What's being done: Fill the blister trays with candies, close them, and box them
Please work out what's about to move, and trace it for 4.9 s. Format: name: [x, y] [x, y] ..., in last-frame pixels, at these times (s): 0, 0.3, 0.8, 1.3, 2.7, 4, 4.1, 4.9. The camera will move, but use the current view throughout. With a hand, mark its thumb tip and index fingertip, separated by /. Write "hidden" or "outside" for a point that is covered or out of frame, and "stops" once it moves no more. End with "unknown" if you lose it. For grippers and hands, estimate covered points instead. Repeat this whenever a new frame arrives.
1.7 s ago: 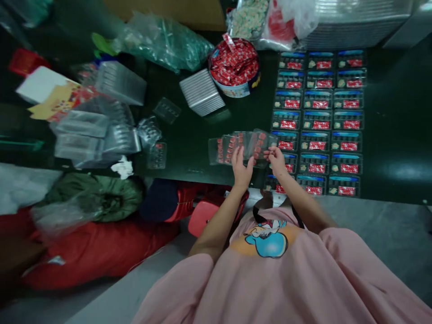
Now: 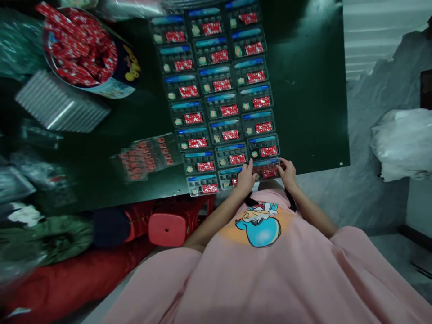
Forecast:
clear insert with red nails: [137, 162] [137, 162] [137, 162] hidden [265, 146] stops
clear insert with red nails: hidden hidden hidden hidden [145, 155] [132, 164] [144, 162] [258, 142]
left hand: [255, 174]/[253, 160] [259, 173]/[258, 160] [210, 161]/[205, 152] unknown
right hand: [278, 165]/[278, 159] [281, 165]/[282, 159] [288, 164]/[295, 157] [286, 164]/[290, 155] [274, 148]/[278, 137] [240, 155]/[240, 150] [230, 159]/[231, 154] [274, 135]/[274, 131]

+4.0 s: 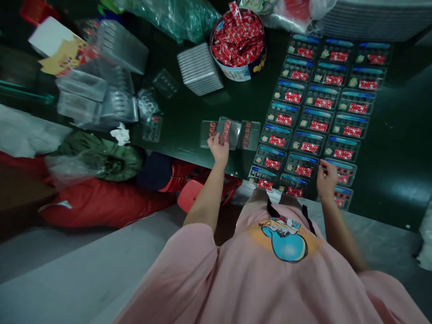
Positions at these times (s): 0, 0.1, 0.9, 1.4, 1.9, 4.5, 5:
clear insert with red nails: [227, 132] [238, 135] [353, 164] [346, 145] [348, 146] [355, 177] [345, 175]
blister tray with red packet: [342, 149] [342, 149] [342, 149] [342, 149] [347, 147] [355, 178] [345, 176]
right hand: [320, 166]/[319, 162] [311, 165]/[310, 161] [359, 163]/[356, 159] [356, 148]/[355, 145] [357, 154]/[357, 149] unknown

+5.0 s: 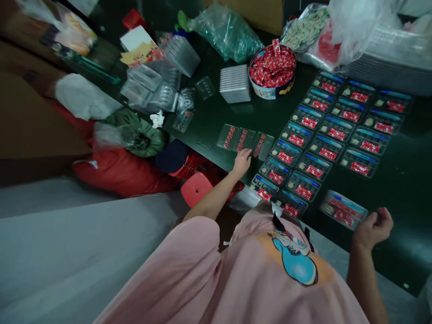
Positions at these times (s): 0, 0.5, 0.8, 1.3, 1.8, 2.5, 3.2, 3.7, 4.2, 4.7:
clear insert with red nails: [263, 146] [263, 144] [264, 143] [263, 139] [359, 187] [366, 173] [357, 159] [364, 184] [345, 206] [345, 207]
blister tray with red packet: [359, 163] [359, 163] [359, 163] [359, 163] [359, 163] [359, 163] [354, 161] [362, 185] [344, 207] [345, 208]
left hand: [249, 158]/[251, 150] [259, 158]/[262, 156] [258, 157]/[261, 155] [258, 149]/[260, 151] [328, 211]/[328, 214] [349, 167]/[344, 158] [341, 161]/[340, 152] [343, 180]/[343, 166] [326, 203]/[329, 190] [262, 153]/[261, 145]
right hand: [374, 214]/[384, 208] [336, 201]/[338, 196] [326, 197]/[327, 192] [319, 188]/[317, 183] [342, 187]/[330, 179] [384, 175]/[382, 166] [367, 166]/[374, 158] [380, 190]/[383, 182] [362, 215]/[365, 207] [380, 214]/[389, 208]

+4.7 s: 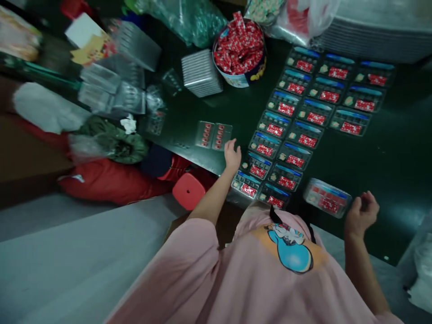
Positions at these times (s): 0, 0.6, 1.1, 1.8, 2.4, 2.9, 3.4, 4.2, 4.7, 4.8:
clear insert with red nails: [222, 137] [235, 140] [290, 153] [347, 117] [349, 142] [329, 194] stops
clear insert with red nails: [205, 134] [205, 134] [205, 134] [205, 134] [205, 134] [205, 134] [205, 134] [207, 133] [280, 141] [302, 149]
blister tray with red packet: [350, 122] [350, 122] [350, 122] [345, 119] [346, 144] [328, 195] stops
left hand: [241, 149]/[238, 141] [230, 155]/[234, 151] [283, 170]/[289, 165] [330, 116]/[329, 110] [333, 138]/[330, 128] [311, 191]/[312, 175] [290, 173]/[289, 159] [212, 148]/[214, 142] [258, 155]/[266, 156] [278, 157]/[285, 158]
right hand: [357, 199]/[367, 192] [258, 163]/[257, 161] [297, 152]/[296, 148] [365, 122]/[367, 115] [365, 147]/[364, 143] [347, 205]/[349, 195] [357, 208]/[369, 200] [288, 191]/[285, 185] [293, 149]/[299, 132] [316, 152]/[317, 145]

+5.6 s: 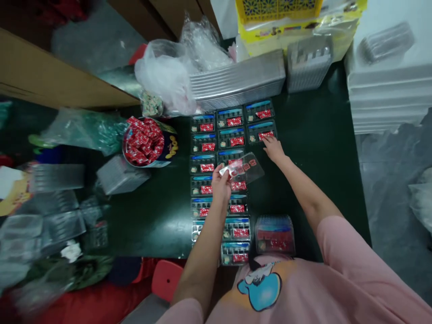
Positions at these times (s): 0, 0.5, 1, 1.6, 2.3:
clear insert with red nails: [243, 168] [273, 175] [279, 177] [278, 216] [280, 239]
blister tray with red packet: [262, 132] [274, 177] [279, 177] [278, 216] [281, 237]
left hand: [228, 170]/[222, 165] [259, 170]/[254, 164] [266, 173]/[261, 168] [263, 211]/[257, 198] [266, 232]/[256, 216]
right hand: [263, 147]/[260, 141] [292, 179]/[288, 171] [293, 176]/[292, 168] [298, 216]/[299, 199] [299, 237]/[304, 217]

